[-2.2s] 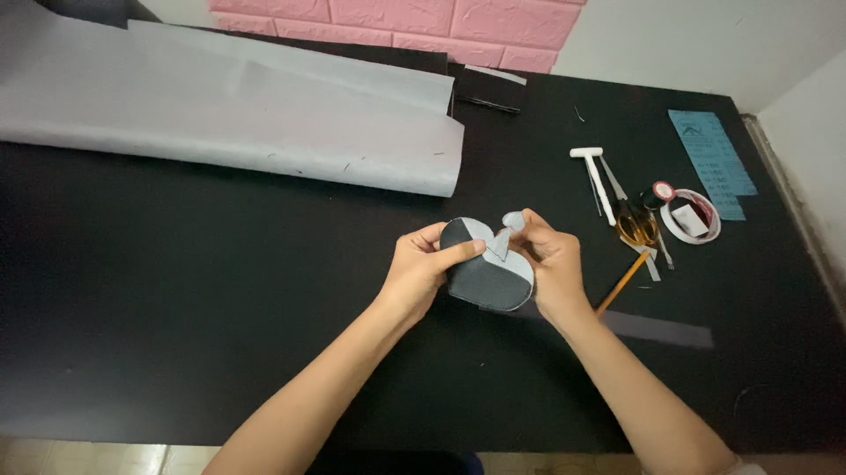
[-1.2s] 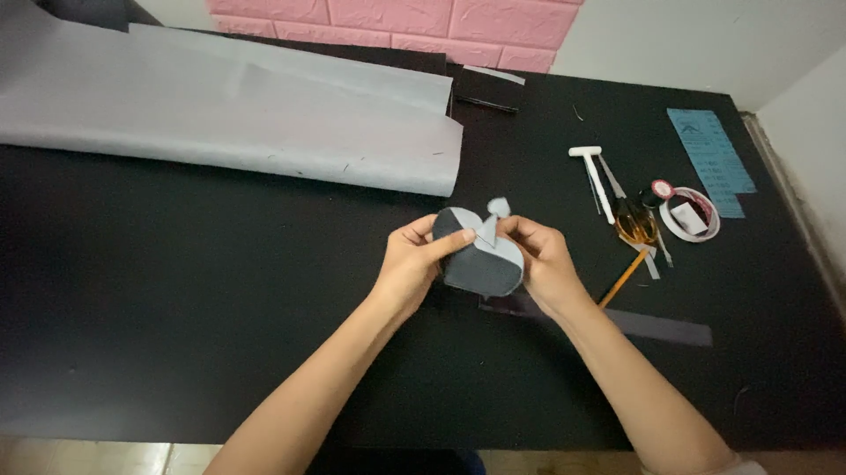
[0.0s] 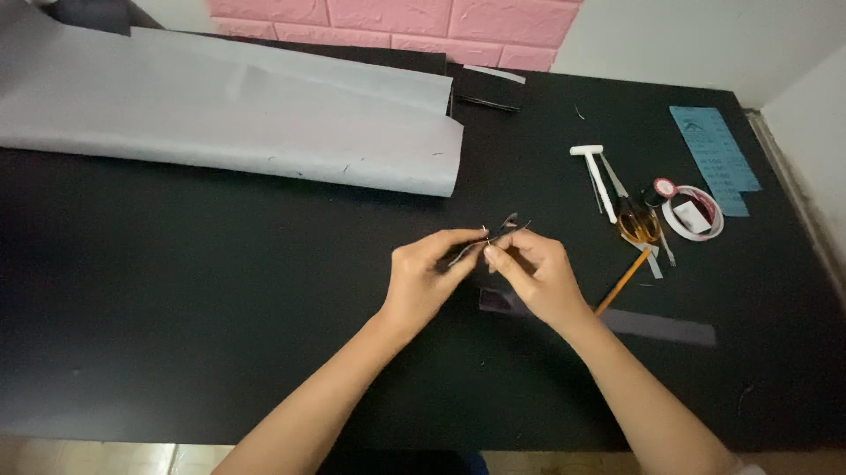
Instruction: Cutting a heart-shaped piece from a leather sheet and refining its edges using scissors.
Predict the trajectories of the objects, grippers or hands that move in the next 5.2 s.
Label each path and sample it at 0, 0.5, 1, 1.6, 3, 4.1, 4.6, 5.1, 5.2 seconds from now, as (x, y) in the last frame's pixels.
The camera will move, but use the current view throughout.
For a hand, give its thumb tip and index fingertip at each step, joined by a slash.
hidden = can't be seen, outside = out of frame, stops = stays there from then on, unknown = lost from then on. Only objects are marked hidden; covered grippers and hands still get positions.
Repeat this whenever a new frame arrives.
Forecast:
black and gray heart-shaped leather piece: (484, 244) (465, 229) (434, 227) (390, 199) (482, 246) (490, 246) (491, 243) (490, 252) (490, 252)
left hand: (482, 248)/(485, 233) (453, 225)/(451, 222) (443, 225)/(444, 215) (392, 194)/(391, 193) (477, 235)/(477, 224) (472, 260)/(482, 240) (459, 255)/(479, 234) (473, 235)/(474, 228) (471, 238)/(473, 231)
right hand: (487, 250)/(490, 270) (486, 236)/(483, 241) (550, 216)/(535, 230) (579, 196)/(564, 213) (496, 242)/(490, 233) (499, 250)/(492, 249) (484, 253)/(495, 248) (480, 261)/(491, 235) (478, 259)/(491, 237)

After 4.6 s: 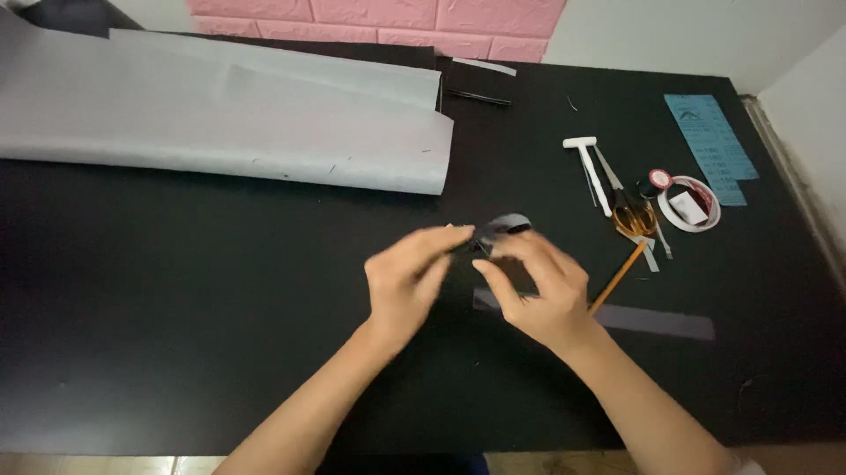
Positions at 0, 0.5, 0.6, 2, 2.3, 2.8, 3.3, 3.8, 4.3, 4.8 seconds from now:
black and gray heart-shaped leather piece: (481, 243) (481, 251) (482, 251) (497, 273) (499, 273) (493, 275) (492, 269) (498, 274) (499, 276) (482, 259)
sewing needle with black thread: (481, 248) (468, 249) (469, 249) hidden hidden hidden hidden hidden (613, 155) (678, 148)
left hand: (450, 255)/(469, 233) (464, 234)/(465, 227) (462, 236)/(464, 229) (483, 257)/(484, 242) (485, 262)/(486, 250) (485, 260)/(484, 247) (481, 256)/(479, 242) (476, 260)/(482, 239) (472, 257)/(480, 247) (452, 232)/(465, 228)
right hand: (474, 253)/(485, 248) (470, 261)/(481, 234) (468, 259)/(481, 235) (489, 238)/(484, 244) (497, 238)/(498, 245) (496, 235)/(496, 240) (490, 240)/(493, 247) (557, 186)/(553, 192) (609, 162)/(605, 168) (659, 168)/(668, 165)

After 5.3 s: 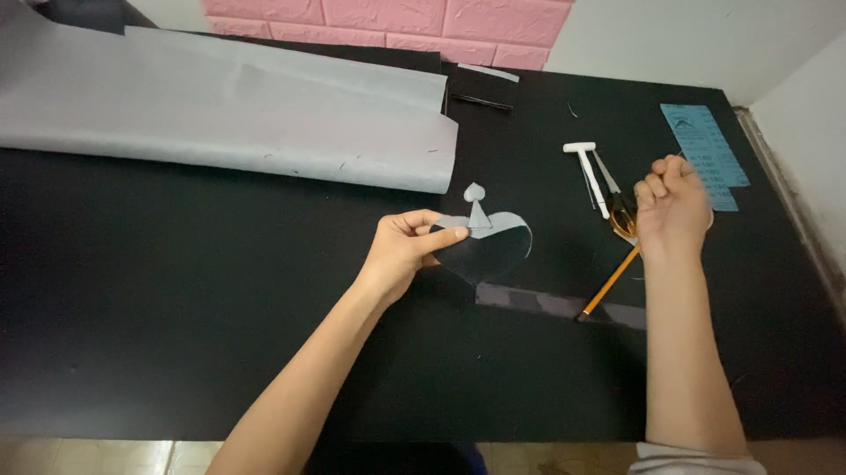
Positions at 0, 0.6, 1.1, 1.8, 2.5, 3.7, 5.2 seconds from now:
black and gray heart-shaped leather piece: (481, 247) (482, 248) (485, 226) (472, 249) (502, 259) (493, 260) (493, 267)
left hand: (462, 234)/(461, 226) (469, 241)/(472, 230) (466, 244)/(462, 250) (459, 238)/(464, 239) (487, 249)/(486, 237) (485, 232)/(487, 235) (490, 239)/(489, 246)
right hand: (663, 168)/(673, 168) (667, 158)/(667, 164) (691, 144)/(693, 155) (693, 144)/(693, 152) (505, 234)/(505, 229) (491, 251)/(499, 239) (487, 253)/(504, 237)

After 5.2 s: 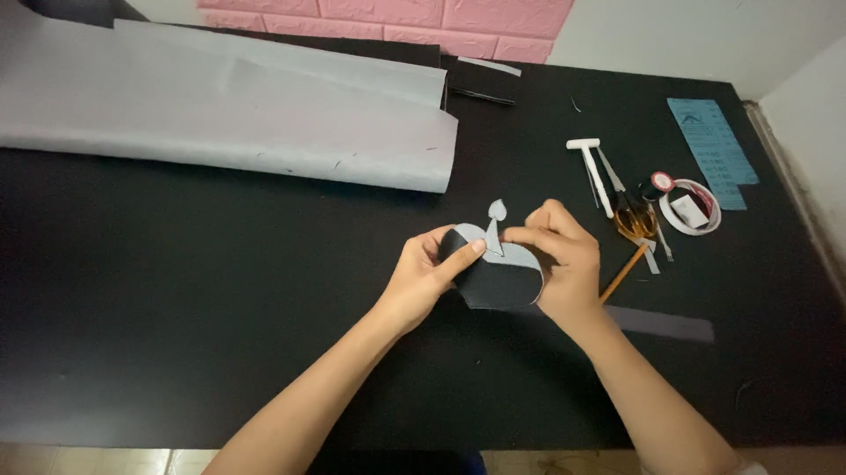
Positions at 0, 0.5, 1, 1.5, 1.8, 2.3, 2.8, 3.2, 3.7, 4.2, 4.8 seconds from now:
black and gray heart-shaped leather piece: (492, 270) (497, 270) (497, 270) (491, 269) (494, 270) (478, 241) (460, 240) (442, 224) (415, 208) (407, 197) (451, 264)
left hand: (488, 242)/(487, 248) (483, 243)/(485, 246) (487, 245)/(486, 244) (482, 245)/(483, 243) (488, 250)/(486, 247) (467, 243)/(475, 230) (468, 236)/(465, 229) (451, 230)/(450, 220) (416, 206)/(414, 211) (400, 190)/(377, 216) (450, 222)/(443, 182)
right hand: (485, 256)/(503, 240) (486, 257)/(494, 244) (481, 259)/(492, 250) (493, 248)/(500, 240) (480, 252)/(494, 250) (480, 245)/(478, 254) (480, 251)/(488, 277) (500, 224)/(499, 223) (599, 186)/(588, 199) (676, 155)/(666, 172) (512, 105)/(503, 120)

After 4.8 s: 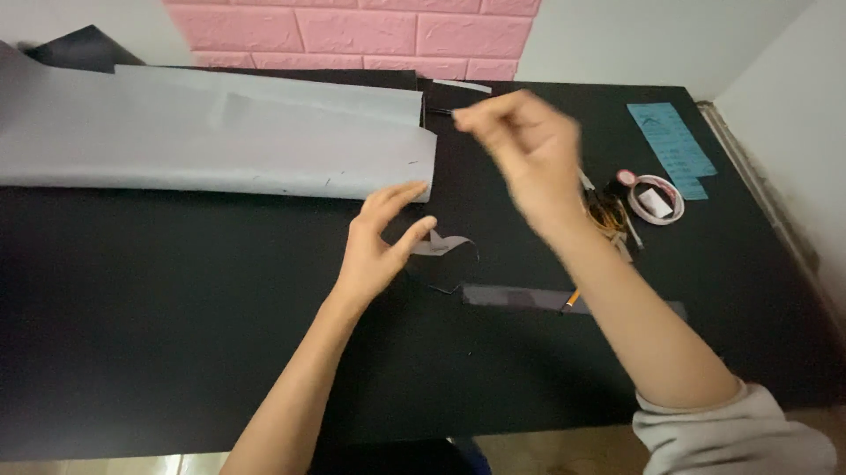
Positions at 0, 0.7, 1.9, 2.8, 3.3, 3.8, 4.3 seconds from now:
scissors with amber handles: (601, 208) hidden (487, 282) (480, 282) (480, 281) (480, 281) (517, 202)
left hand: (433, 222)/(424, 187) (389, 192)/(398, 190) (436, 104)/(438, 114) (449, 85)/(449, 96) (444, 81)/(435, 103) (450, 82)/(441, 104) (351, 130)/(357, 147)
right hand: (474, 114)/(469, 127) (545, 162)/(549, 165) (504, 310)/(532, 294) (491, 305)/(515, 297) (487, 305)/(511, 293) (489, 304)/(510, 302) (524, 234)/(525, 224)

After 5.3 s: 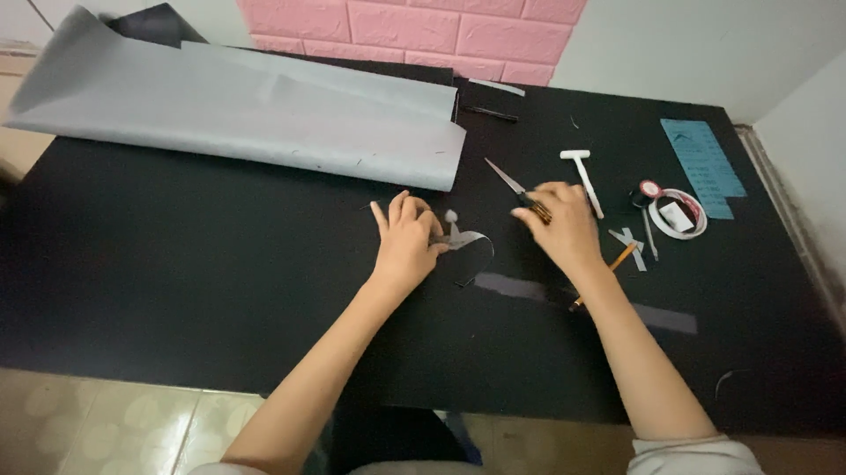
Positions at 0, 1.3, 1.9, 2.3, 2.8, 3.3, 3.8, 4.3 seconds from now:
black and gray heart-shaped leather piece: (459, 255) (473, 228) (470, 225) (479, 239) (472, 266) (475, 257) (477, 238) (482, 238)
left hand: (443, 250)/(435, 237) (455, 208)/(466, 215) (459, 207)/(463, 206) (461, 218)/(470, 215) (470, 247)/(477, 253) (475, 240)/(471, 261) (470, 225)/(473, 235) (472, 222)/(471, 227)
right hand: (519, 212)/(528, 199) (496, 223)/(481, 214) (494, 216)/(484, 209) (511, 224)/(503, 227) (492, 241)/(483, 239) (501, 214)/(494, 228) (521, 191)/(498, 215) (499, 201)/(497, 216)

